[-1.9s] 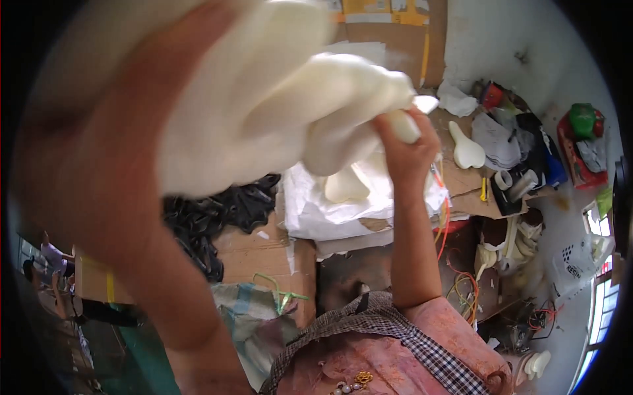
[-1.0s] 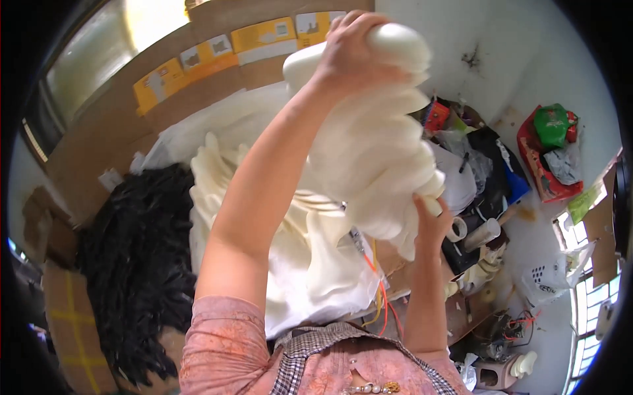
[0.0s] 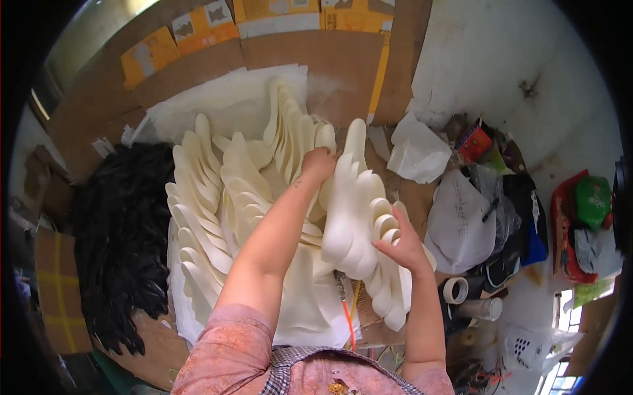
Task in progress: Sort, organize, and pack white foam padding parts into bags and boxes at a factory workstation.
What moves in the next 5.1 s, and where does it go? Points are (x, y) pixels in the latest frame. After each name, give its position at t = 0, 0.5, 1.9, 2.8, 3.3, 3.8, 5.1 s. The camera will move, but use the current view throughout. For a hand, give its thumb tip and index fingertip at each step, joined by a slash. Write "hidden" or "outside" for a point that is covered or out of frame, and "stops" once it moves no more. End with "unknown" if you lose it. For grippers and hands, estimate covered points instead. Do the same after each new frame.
metal spray gun: hidden hidden hidden (337, 276) (342, 237) (418, 271) outside
stack of white foam saddle pads: (358, 212) (342, 222) (225, 272) stops
pair of white foam saddle pads: hidden hidden (84, 249) (177, 304) (167, 332) (212, 342) (263, 330)
left hand: (336, 151)/(325, 144) (330, 170)/(321, 152) (83, 246)/(78, 233) (174, 313)/(166, 300) (162, 342)/(155, 332) (197, 353)/(200, 339) (241, 337)/(243, 315)
right hand: (375, 245)/(394, 207) (382, 259)/(396, 217) (344, 261)/(336, 251) (292, 330)/(282, 326) (338, 257)/(344, 233) (415, 287)/(412, 275) outside

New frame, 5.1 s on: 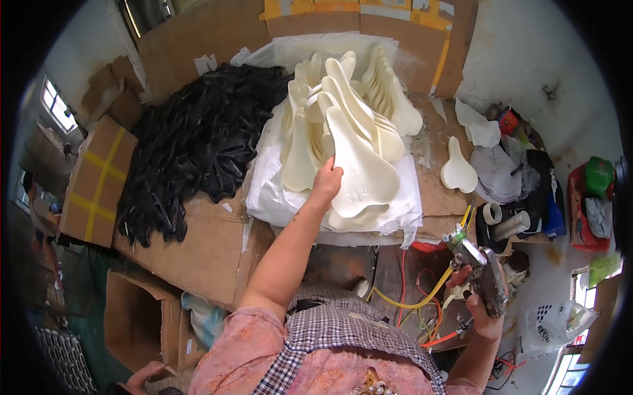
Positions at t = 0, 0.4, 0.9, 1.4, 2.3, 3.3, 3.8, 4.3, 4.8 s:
metal spray gun: (480, 272) (443, 290) (468, 293) (441, 245) (403, 224) (425, 274) (431, 259) (400, 249) (381, 249)
pair of white foam saddle pads: (358, 170) (284, 198) (379, 192) (356, 194) (124, 245) hidden hidden hidden hidden
pair of white foam saddle pads: (353, 186) (353, 186) (353, 186) (353, 186) (353, 186) (342, 192) (344, 181) (273, 197) (122, 273)
left hand: (338, 171)/(343, 158) (280, 199)/(290, 190) (360, 196)/(358, 192) (335, 202)/(334, 201) (141, 257)/(135, 259) (316, 206)/(313, 196) (325, 193)/(323, 185) (258, 213)/(258, 211) (214, 201)/(210, 197)
right hand: (469, 298)/(479, 252) (437, 310)/(445, 278) (454, 314)/(471, 276) (427, 256)/(430, 227) (399, 235)/(398, 216) (417, 293)/(431, 260) (422, 277)/(435, 244) (392, 265)/(401, 234) (372, 263)/(384, 233)

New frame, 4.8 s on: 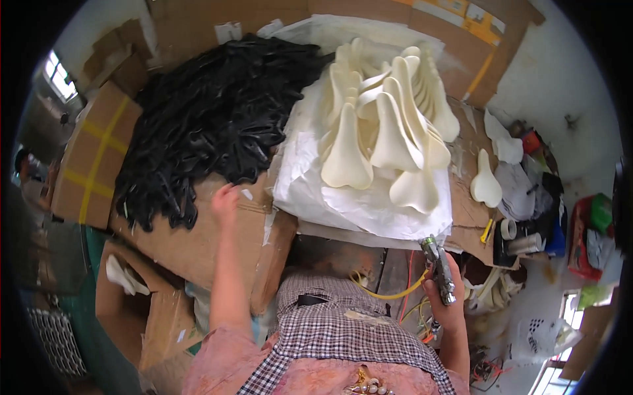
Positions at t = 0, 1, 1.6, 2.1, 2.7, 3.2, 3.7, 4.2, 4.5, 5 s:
metal spray gun: (439, 270) (480, 232) (486, 242) (445, 211) (448, 215) (485, 207) (489, 167) (492, 166) (466, 182) (493, 176)
pair of white foam saddle pads: (346, 153) (373, 89) (407, 112) (304, 136) (111, 224) hidden hidden hidden hidden hidden
pair of white foam saddle pads: hidden hidden hidden hidden (379, 92) (381, 95) (366, 87) (343, 59) (387, 78) (375, 69)
left hand: (233, 192)/(227, 187) (326, 96)/(321, 95) (380, 121)/(377, 115) (289, 164)/(279, 147) (308, 111)/(302, 95) (356, 107)/(358, 95) (343, 101)/(341, 96) (330, 79)/(330, 79) (363, 82)/(360, 80) (326, 91)/(326, 84)
right hand: (426, 281)/(440, 252) (468, 246)/(481, 218) (473, 253)/(486, 227) (437, 224)/(442, 202) (437, 230)/(446, 201) (476, 218)/(486, 195) (478, 176)/(486, 155) (483, 174)/(486, 153) (460, 193)/(464, 173) (490, 192)/(491, 165)

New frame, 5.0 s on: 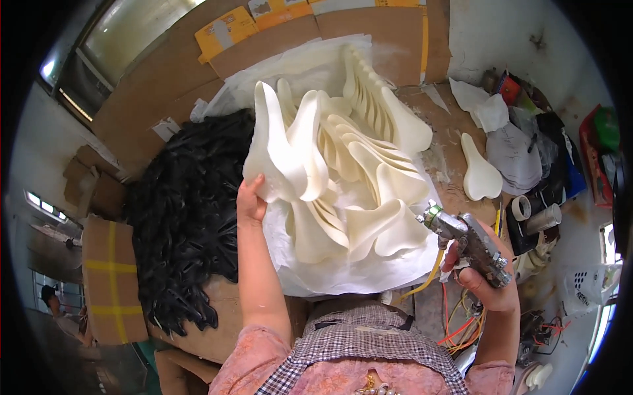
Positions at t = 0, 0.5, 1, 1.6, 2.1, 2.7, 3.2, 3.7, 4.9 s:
metal spray gun: (467, 243) (451, 281) (361, 285) (402, 292) (403, 315) (399, 313) (395, 292) (396, 300) (424, 332)
pair of white foam saddle pads: (284, 150) (271, 189) (176, 308) (168, 376) hidden hidden hidden hidden hidden
pair of white foam saddle pads: (316, 229) (316, 229) (316, 229) (316, 229) (313, 225) (307, 222) (249, 240) (314, 213) hidden
pair of white foam saddle pads: (370, 225) (370, 225) (370, 225) (370, 225) (370, 225) (370, 225) (370, 225) (370, 225) (349, 233)
left hand: (264, 175)/(262, 163) (262, 210)/(259, 198) (198, 313)/(193, 306) (266, 260)/(260, 250) (304, 241)/(297, 239) (293, 236)/(293, 230) (245, 261)/(238, 251) (308, 223)/(293, 210) (342, 241)/(337, 226)
right hand: (460, 276)/(464, 220) (444, 311)/(443, 259) (369, 311)/(352, 266) (397, 317)/(395, 276) (394, 339)/(404, 295) (390, 334)/(400, 293) (385, 315)/(399, 273) (385, 319)/(394, 282) (412, 352)/(424, 316)

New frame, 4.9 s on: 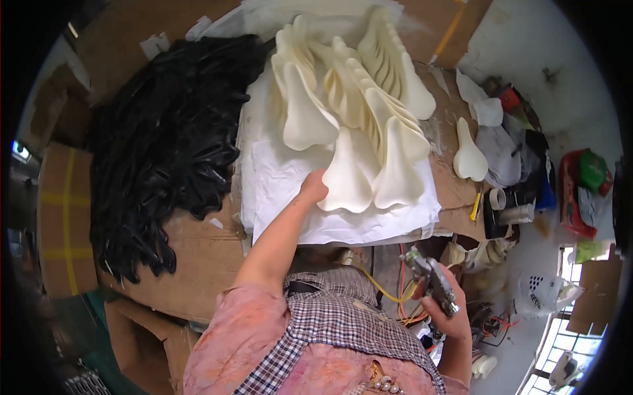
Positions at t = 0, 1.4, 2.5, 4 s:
metal spray gun: (432, 280) (461, 317) (504, 251) (494, 228)
pair of white foam saddle pads: (348, 176) (338, 126) (375, 176) hidden
white foam saddle pad: (398, 170) (398, 170) (398, 170) (415, 172)
left hand: (330, 185)/(326, 170) (306, 132)/(292, 117) (327, 200)/(326, 188) (393, 180)/(383, 173)
right hand: (421, 302)/(432, 265) (449, 331)/(465, 303) (494, 265)/(502, 231) (491, 247)/(495, 218)

